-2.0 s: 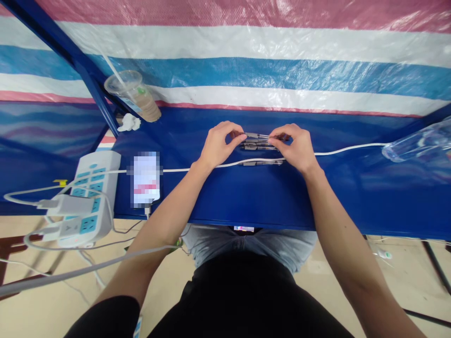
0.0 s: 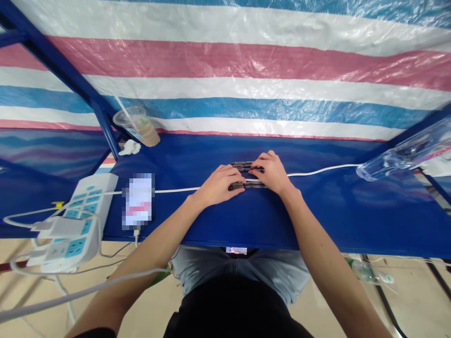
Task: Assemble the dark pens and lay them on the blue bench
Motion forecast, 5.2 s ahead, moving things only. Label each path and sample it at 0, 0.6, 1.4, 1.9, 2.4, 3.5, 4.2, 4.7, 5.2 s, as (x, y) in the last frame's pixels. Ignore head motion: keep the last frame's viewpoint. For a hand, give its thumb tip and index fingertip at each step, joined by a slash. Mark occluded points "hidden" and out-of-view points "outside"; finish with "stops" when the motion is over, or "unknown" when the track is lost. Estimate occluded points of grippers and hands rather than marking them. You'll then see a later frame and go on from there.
left hand: (244, 189)/(244, 186) (245, 188)/(248, 184) (236, 166)/(240, 152) (241, 161)/(239, 161) (235, 161)/(234, 167) (239, 164)/(231, 173) (238, 161)/(233, 169) (237, 164)/(235, 163) (236, 163)/(235, 164)
right hand: (250, 169)/(251, 171) (249, 170)/(249, 172) (256, 160)/(251, 161) (251, 162)/(249, 163) (249, 165)/(246, 166) (249, 167)/(246, 169) (249, 165)/(246, 166) stops

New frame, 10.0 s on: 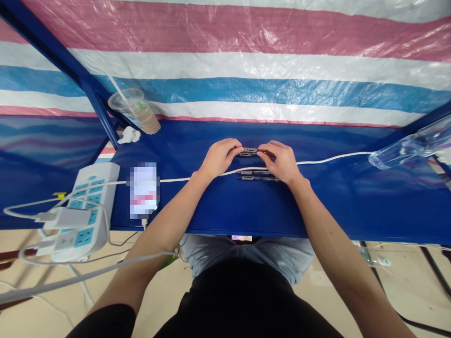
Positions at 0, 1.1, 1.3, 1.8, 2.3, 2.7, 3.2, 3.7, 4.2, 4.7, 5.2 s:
left hand: (243, 148)/(242, 151) (246, 151)/(244, 152) (246, 152)/(245, 152) (247, 151)/(246, 150) (246, 153)/(246, 152) (246, 152)/(244, 153) (249, 156)/(247, 149) (247, 151)/(243, 155) (242, 144)/(239, 149) (246, 148)/(243, 151) (246, 147)/(240, 157)

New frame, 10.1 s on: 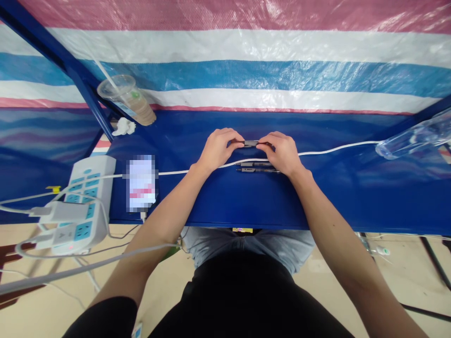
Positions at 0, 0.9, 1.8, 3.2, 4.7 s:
dark pen with grey barrel: (257, 164) (257, 164) (257, 164) (257, 164) (249, 170)
dark pen with grey barrel: (252, 143) (252, 142) (255, 132) (253, 159) (250, 164)
left hand: (244, 143)/(243, 144) (248, 146)/(241, 148) (238, 134)/(235, 137) (244, 163)/(240, 163) (234, 173)/(236, 169)
right hand: (258, 145)/(257, 147) (258, 146)/(258, 147) (291, 111)/(276, 128) (289, 111)/(276, 131) (266, 174)/(266, 173)

